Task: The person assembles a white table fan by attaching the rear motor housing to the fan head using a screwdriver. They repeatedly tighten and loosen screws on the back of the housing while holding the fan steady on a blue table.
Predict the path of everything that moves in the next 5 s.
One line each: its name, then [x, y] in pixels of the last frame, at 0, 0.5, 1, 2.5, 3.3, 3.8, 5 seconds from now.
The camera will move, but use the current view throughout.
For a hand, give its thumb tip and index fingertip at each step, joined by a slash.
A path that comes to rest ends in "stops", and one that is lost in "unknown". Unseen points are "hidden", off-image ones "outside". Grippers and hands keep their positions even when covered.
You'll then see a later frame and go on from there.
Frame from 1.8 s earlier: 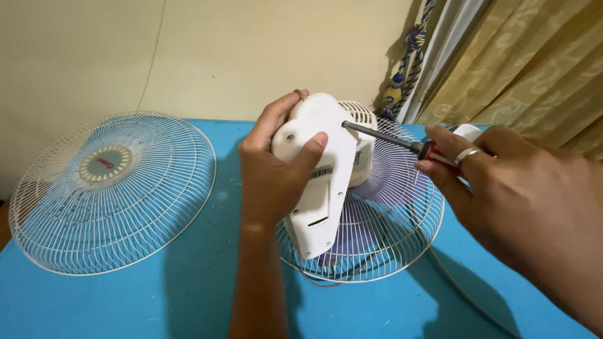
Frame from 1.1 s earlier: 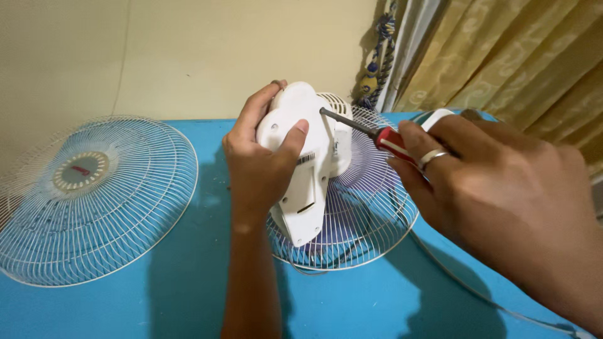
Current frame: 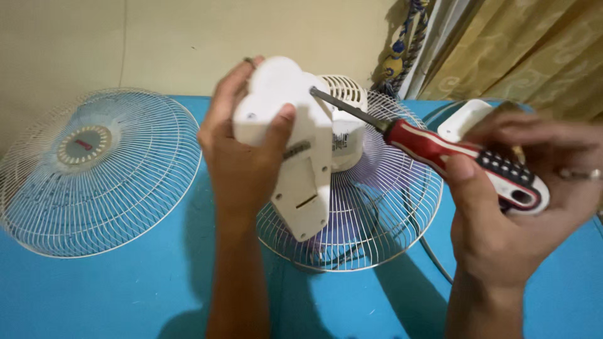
white fan with base and rear grille: [306, 162] [315, 162] [318, 161] [326, 156] [327, 160] stops
stars-and-stripes screwdriver: [424, 146] [436, 141] [427, 141] [424, 134] [433, 135] [435, 129] [445, 125]
small metal screw: [313, 90] [329, 97] [331, 95] [333, 88] [343, 93] stops
left hand: [289, 106]/[258, 67] [305, 110]/[278, 68] [306, 109]/[278, 68] [309, 108]/[280, 67] [312, 109]/[283, 67] [311, 111]/[283, 70] [316, 111]/[287, 73]
right hand: [450, 150]/[509, 132] [469, 152]/[508, 142] [443, 163]/[483, 156] [466, 169]/[503, 150] [475, 166]/[505, 139] [480, 149]/[508, 133] [529, 136]/[523, 105]

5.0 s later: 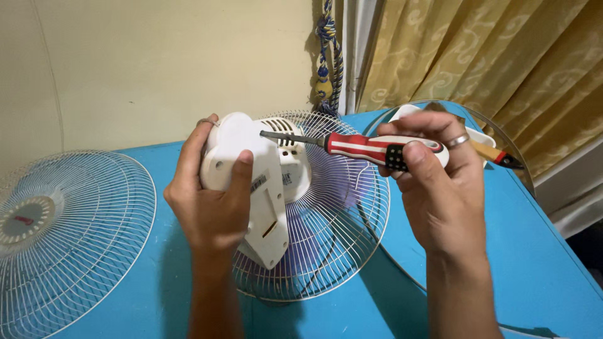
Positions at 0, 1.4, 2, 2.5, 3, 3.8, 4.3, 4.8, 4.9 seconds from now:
stars-and-stripes screwdriver: [354, 147] [342, 135] [340, 132] [339, 136] [339, 132] [341, 130] [346, 128] [340, 139] [339, 134]
small metal screw: [262, 133] [252, 131] [251, 131] [250, 129] [253, 131] [257, 129] stops
left hand: [244, 153]/[209, 123] [238, 151]/[199, 124] [236, 149]/[198, 121] [233, 148]/[196, 118] [234, 150]/[198, 119] [240, 149]/[207, 117] stops
right hand: [416, 146]/[410, 119] [399, 153]/[430, 106] [405, 149]/[439, 102] [400, 154]/[440, 113] [406, 141]/[415, 115] [372, 153]/[377, 117] [361, 144]/[375, 109] [355, 154]/[366, 127] [361, 139]/[357, 122]

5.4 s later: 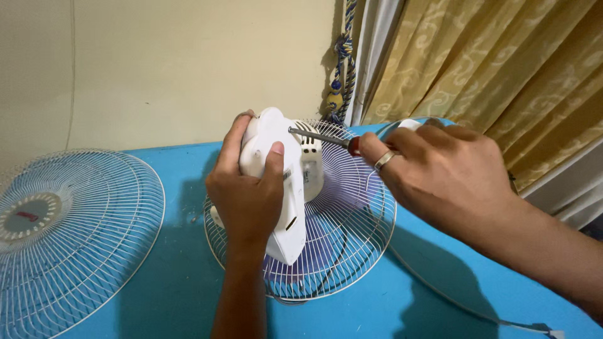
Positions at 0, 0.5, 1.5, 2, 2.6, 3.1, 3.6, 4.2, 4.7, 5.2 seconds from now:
stars-and-stripes screwdriver: [356, 146] [363, 146] [362, 146] [369, 145] [363, 145] [362, 145] [368, 155] [332, 130] [324, 142] [335, 136]
right hand: [384, 150]/[372, 140] [392, 157]/[378, 147] [371, 160]/[385, 146] [374, 161]/[384, 136] [375, 158]/[385, 141] [374, 156]/[378, 140] [360, 165]/[369, 147] [300, 136]/[306, 128] [300, 138]/[302, 129] [306, 135]/[308, 134]

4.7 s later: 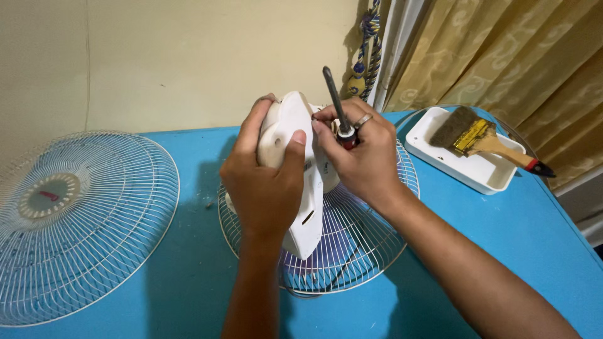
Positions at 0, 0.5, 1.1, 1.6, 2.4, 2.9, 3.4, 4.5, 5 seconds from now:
white fan with base and rear grille: [310, 181] [312, 179] [347, 181] [381, 167] [325, 182] [268, 169] [278, 138] [250, 137] [257, 138]
stars-and-stripes screwdriver: [345, 130] [357, 125] [454, 130] [481, 153] [385, 171] [319, 160] [326, 131] [297, 185] [291, 165]
small metal screw: [314, 117] [318, 115] [410, 124] hidden hidden hidden hidden hidden hidden
left hand: [298, 135]/[268, 99] [298, 133]/[266, 98] [344, 140]/[325, 106] [399, 153]/[395, 128] [307, 127]/[284, 100] [220, 123]/[199, 101] [252, 133]/[219, 97] [201, 129]/[195, 105] [214, 129]/[203, 104]
right hand: [319, 125]/[322, 115] [325, 122]/[327, 121] [423, 122]/[421, 128] [472, 160]/[477, 162] [358, 170]/[355, 158] [282, 171]/[284, 158] [291, 130]/[292, 121] [296, 203]/[280, 150] [319, 189]/[303, 159]

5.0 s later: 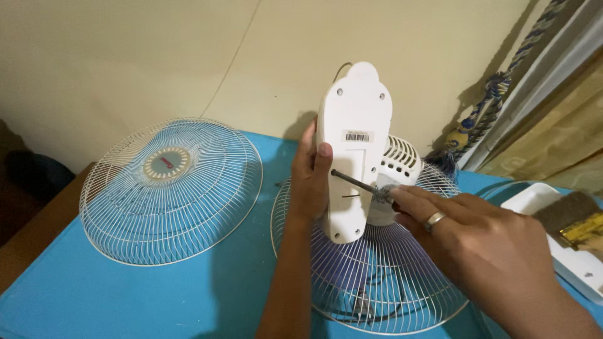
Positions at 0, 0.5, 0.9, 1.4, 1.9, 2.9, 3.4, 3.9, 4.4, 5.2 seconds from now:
white fan with base and rear grille: [356, 162] [360, 166] [361, 165] [358, 163] [362, 164] [364, 161] [366, 162] stops
stars-and-stripes screwdriver: [388, 197] [393, 194] [398, 196] [391, 197] [396, 205] [409, 194] [422, 192] [421, 192] [424, 203] [424, 196]
left hand: [325, 145]/[318, 121] [330, 148]/[321, 125] [333, 147]/[323, 123] [330, 145]/[324, 122] [334, 145]/[327, 121] [334, 144]/[324, 119] [337, 143]/[324, 118] [338, 145]/[326, 116] stops
right hand: [409, 228]/[401, 196] [429, 220]/[396, 183] [423, 223]/[412, 190] [416, 232]/[401, 191] [455, 242]/[405, 217] [433, 221]/[454, 196] [452, 227]/[447, 189] [451, 217]/[474, 195] [441, 227]/[448, 196] [440, 223]/[432, 193]

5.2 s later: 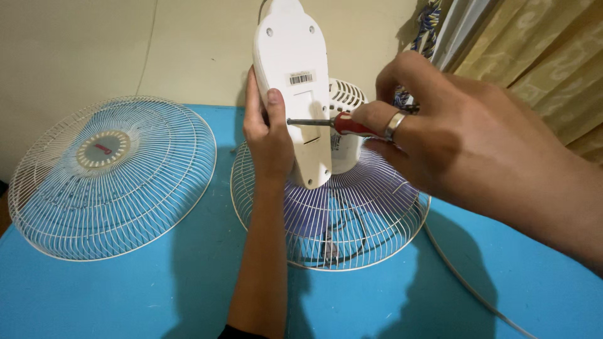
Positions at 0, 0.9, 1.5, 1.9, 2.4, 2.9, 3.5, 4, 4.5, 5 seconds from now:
stars-and-stripes screwdriver: [351, 123] [357, 127] [351, 128] [354, 127] [358, 123] [358, 121] [362, 116] [369, 108] [367, 111] [362, 105]
right hand: [369, 147]/[358, 119] [369, 146]/[392, 116] [367, 143]/[392, 126] [367, 139]/[420, 136] [378, 137]/[397, 112] [381, 139]/[388, 107] [390, 122]/[404, 95] [383, 122]/[395, 78] [379, 139]/[386, 90] [376, 114]/[392, 75]

